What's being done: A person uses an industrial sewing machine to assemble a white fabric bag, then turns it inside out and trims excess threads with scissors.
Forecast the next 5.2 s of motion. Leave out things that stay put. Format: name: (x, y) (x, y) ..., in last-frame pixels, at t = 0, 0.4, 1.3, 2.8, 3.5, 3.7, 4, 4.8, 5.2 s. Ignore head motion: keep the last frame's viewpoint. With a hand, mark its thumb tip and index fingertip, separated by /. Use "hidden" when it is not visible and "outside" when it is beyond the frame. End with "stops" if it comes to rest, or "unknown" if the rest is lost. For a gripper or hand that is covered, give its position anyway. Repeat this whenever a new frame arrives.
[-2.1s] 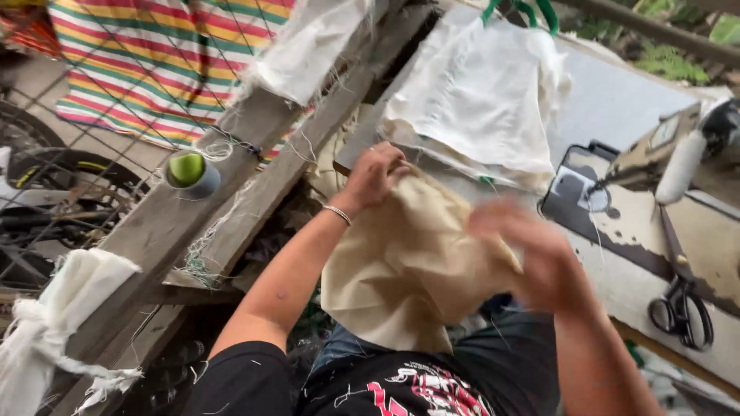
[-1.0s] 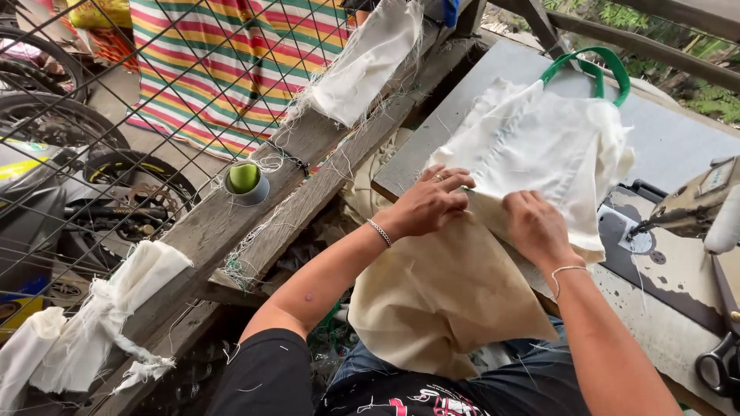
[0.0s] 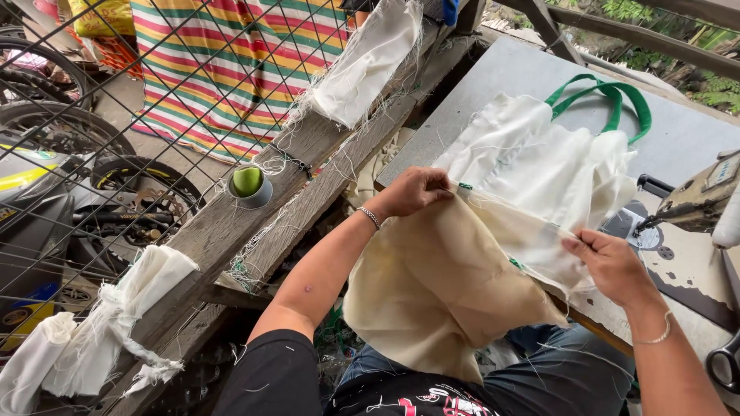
white and cream fabric bag with green handles: (486, 225) (487, 226) (485, 223) (505, 235) (496, 236) (496, 238) (500, 236) (490, 244) (497, 235)
left hand: (451, 196)/(446, 195) (449, 195)/(443, 194) (447, 195)/(443, 194) (428, 212)/(429, 203) (427, 190)/(418, 187) (425, 190)/(421, 189) (425, 188)/(419, 188) (432, 170)/(437, 160) (411, 157)/(426, 152)
right hand: (564, 243)/(564, 234) (578, 246)/(597, 234) (523, 318)/(546, 311) (590, 266)/(592, 271) (585, 285)/(597, 287) (589, 299)/(594, 298) (604, 288)/(607, 301) (603, 304)/(626, 279) (603, 283)/(601, 283)

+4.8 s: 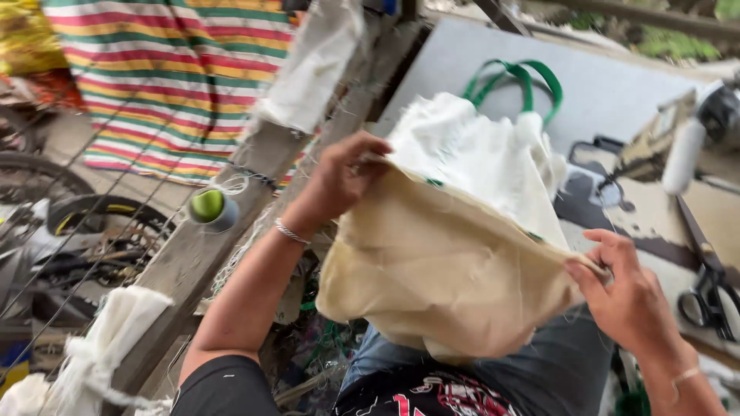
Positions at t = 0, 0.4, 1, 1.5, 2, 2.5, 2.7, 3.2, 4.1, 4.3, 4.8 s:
white and cream fabric bag with green handles: (457, 231) (461, 221) (426, 101) (464, 233) (480, 230) (484, 234) (483, 236) (486, 214) (494, 196) stops
left hand: (387, 167)/(389, 156) (364, 157)/(378, 150) (606, 23)/(602, 37) (553, 172)/(570, 165) (582, 166)/(579, 166) (596, 172)/(590, 172) (594, 179)/(587, 179) (593, 174)/(585, 173) (512, 298)/(543, 287) (519, 318)/(547, 293) (532, 311)/(547, 292)
right hand: (572, 270)/(590, 242) (567, 251)/(566, 251) (517, 232)/(521, 252) (533, 332)/(542, 326) (544, 328)/(545, 318) (548, 337)/(548, 327) (553, 339)/(553, 330) (531, 313)/(535, 310) (547, 293)/(550, 293) (547, 297)/(553, 295) (563, 316)/(571, 296)

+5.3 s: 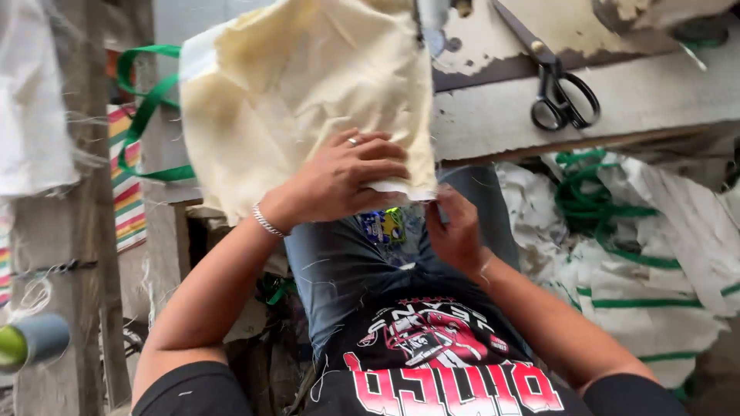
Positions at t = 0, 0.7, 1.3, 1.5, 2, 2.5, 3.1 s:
white and cream fabric bag with green handles: (306, 104) (309, 103) (313, 105) (313, 103) (311, 95) (293, 72) (278, 12)
left hand: (404, 200)/(414, 176) (403, 198)/(419, 173) (407, 190)/(418, 188) (410, 193)/(417, 189) (426, 203)/(425, 141) (427, 165)/(421, 105) (414, 70)/(412, 18)
right hand: (424, 200)/(423, 198) (417, 199)/(425, 203) (425, 194)/(426, 194) (422, 195)/(421, 195) (430, 194)/(428, 195) (429, 154)/(431, 159) (426, 82)/(419, 73)

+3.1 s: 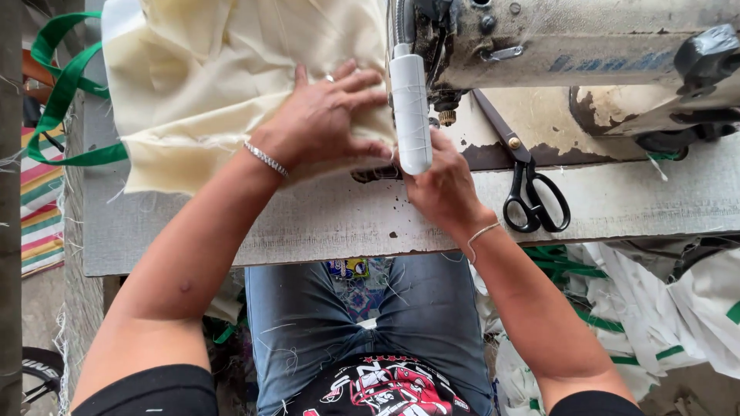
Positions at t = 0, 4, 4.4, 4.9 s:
white and cream fabric bag with green handles: (243, 75) (224, 130) (203, 176) (192, 164)
left hand: (393, 156)/(394, 94) (337, 235)/(343, 171) (304, 258)/(306, 250) (324, 254)/(318, 248)
right hand: (404, 160)/(397, 152) (443, 183)/(450, 151) (351, 230)/(344, 207) (369, 210)/(398, 211)

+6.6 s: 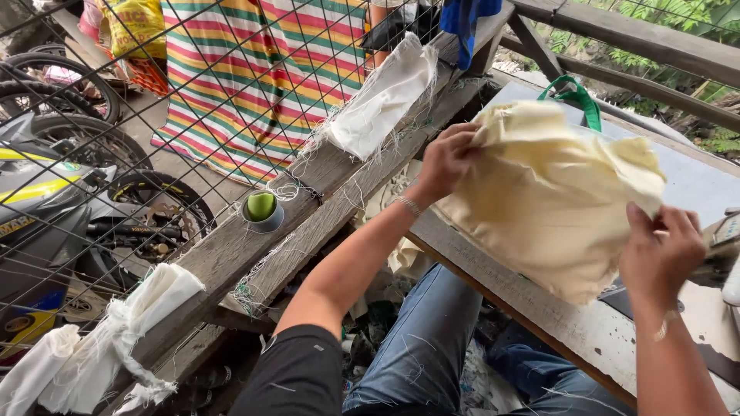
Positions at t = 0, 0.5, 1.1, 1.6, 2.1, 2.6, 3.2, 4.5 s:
white and cream fabric bag with green handles: (555, 196) (505, 259) (499, 258) (502, 265) (501, 266) (511, 266) (498, 280) (494, 286)
left hand: (475, 154)/(482, 143) (407, 259)/(411, 253) (436, 282)/(447, 253) (434, 263)/(435, 256) (451, 205)/(452, 208) (456, 204)/(425, 211) (453, 222)/(430, 230) (411, 266)/(397, 260)
right hand: (631, 211)/(642, 228) (568, 361)/(577, 344) (538, 333)/(547, 331) (542, 348)/(552, 349) (597, 288)/(583, 282) (592, 279)/(599, 300) (577, 307)/(603, 297) (581, 355)/(589, 359)

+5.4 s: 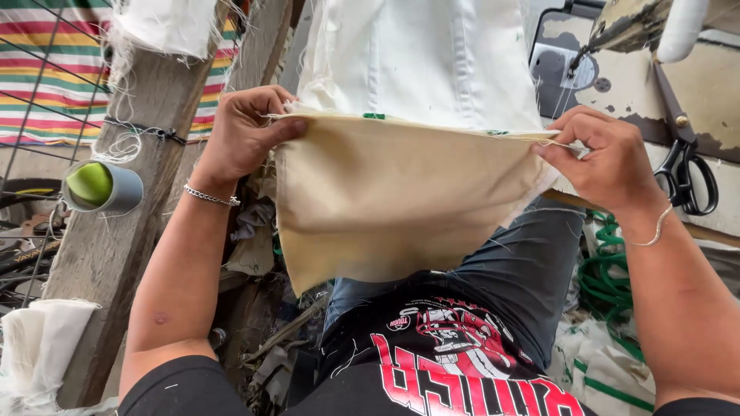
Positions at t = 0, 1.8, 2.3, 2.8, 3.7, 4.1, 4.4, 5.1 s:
white and cream fabric bag with green handles: (414, 141) outside (418, 116) (431, 99) (425, 72) (430, 83) (446, 74) (449, 51)
left hand: (305, 126)/(282, 132) outside (531, 51)/(541, 61) (557, 45)/(546, 48) (532, 52)/(555, 15) (474, 202)/(507, 192) (484, 220)/(512, 194) (518, 164)/(538, 133)
right hand: (537, 149)/(566, 153) (459, 121)/(465, 150) (495, 239)/(495, 244) (506, 232)/(502, 244) (505, 203)/(500, 217) (524, 211)/(520, 203) (513, 206)/(510, 199) (539, 195)/(532, 186)

